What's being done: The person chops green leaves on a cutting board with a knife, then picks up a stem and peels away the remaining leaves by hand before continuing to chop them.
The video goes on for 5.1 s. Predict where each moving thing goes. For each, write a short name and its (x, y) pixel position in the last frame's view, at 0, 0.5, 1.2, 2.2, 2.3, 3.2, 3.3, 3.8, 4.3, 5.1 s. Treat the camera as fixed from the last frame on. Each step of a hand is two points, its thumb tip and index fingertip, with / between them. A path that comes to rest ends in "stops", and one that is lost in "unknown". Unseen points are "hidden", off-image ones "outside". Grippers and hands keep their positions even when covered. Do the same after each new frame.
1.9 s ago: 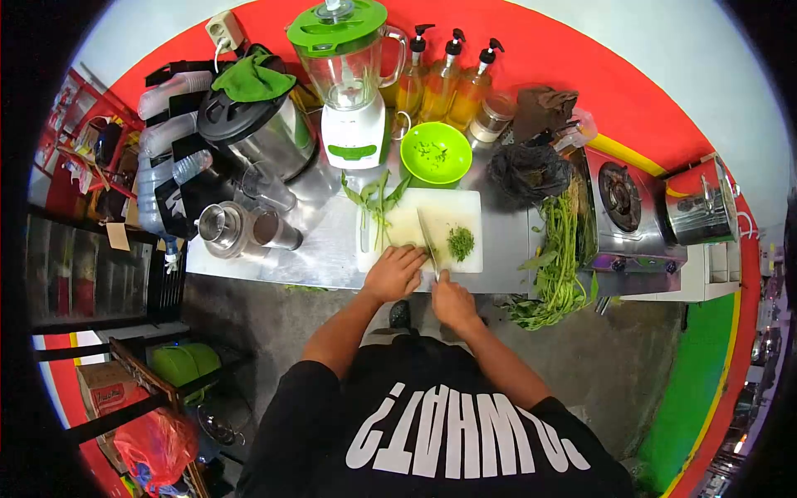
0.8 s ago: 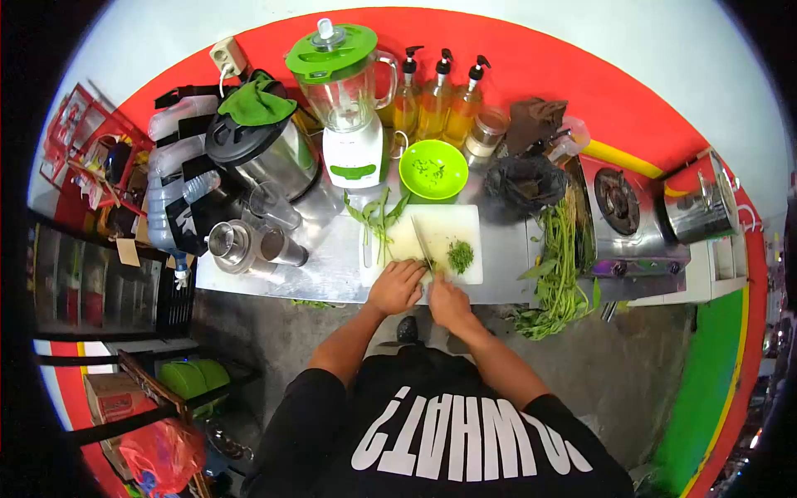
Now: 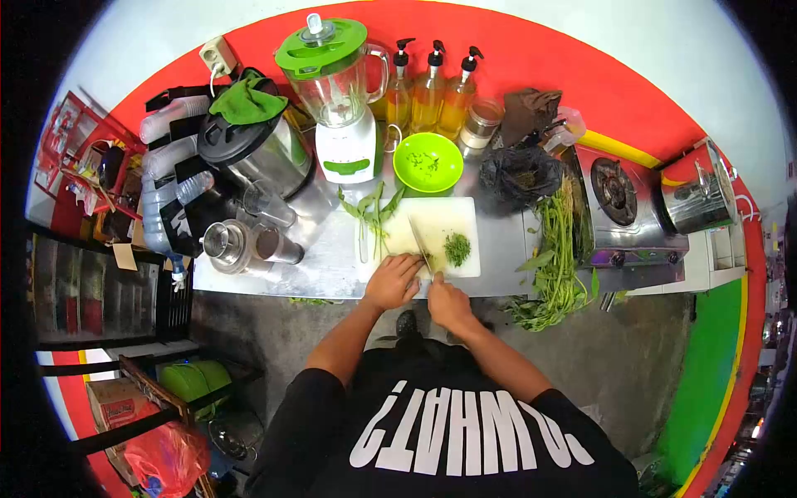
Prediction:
small bundle of green leaves: (422, 259) (421, 258) (419, 258) (414, 257) (415, 258) (413, 256) (412, 257) (407, 261) stops
left hand: (417, 280)/(421, 259) (416, 279)/(421, 259) (413, 268)/(418, 258) (411, 267)/(414, 259) (411, 266)/(413, 260) (410, 263)/(412, 256) (409, 264)/(412, 257) (403, 267)/(405, 260) (397, 272)/(405, 261) (399, 272)/(408, 261)
right hand: (432, 287)/(440, 281) (430, 284)/(439, 277) (433, 283)/(440, 272) (427, 283)/(435, 277) (424, 286)/(432, 279) (419, 282)/(428, 277) (419, 279)/(427, 274) (420, 282)/(426, 270) stops

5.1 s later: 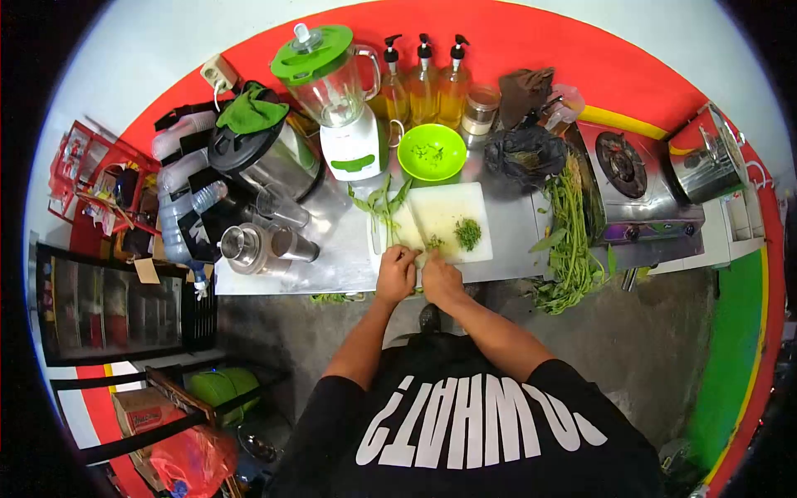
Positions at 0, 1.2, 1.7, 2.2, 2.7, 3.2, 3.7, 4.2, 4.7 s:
kitchen knife: (418, 227) (445, 230) (452, 226) (454, 226) (443, 225) stops
small bundle of green leaves: (417, 251) hidden (430, 250) (432, 250) (433, 248) stops
left hand: (411, 260)/(419, 249) (414, 262)/(416, 254) (426, 261)/(434, 249) stops
right hand: (430, 270)/(436, 255) (456, 266)/(462, 257) (462, 264)/(471, 263) (464, 264)/(473, 266) (449, 266)/(458, 265) (450, 267)/(460, 259) (452, 265)/(457, 251) (451, 269)/(457, 255) (448, 272)/(454, 260)

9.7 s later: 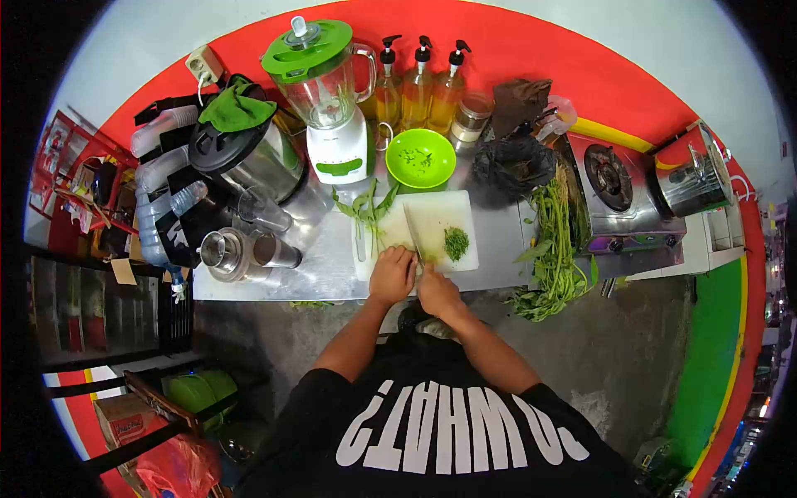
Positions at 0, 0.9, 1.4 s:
kitchen knife: (412, 234) (419, 240) (444, 236)
right hand: (419, 278)/(430, 267) (426, 282)/(435, 271) (450, 274)/(460, 263)

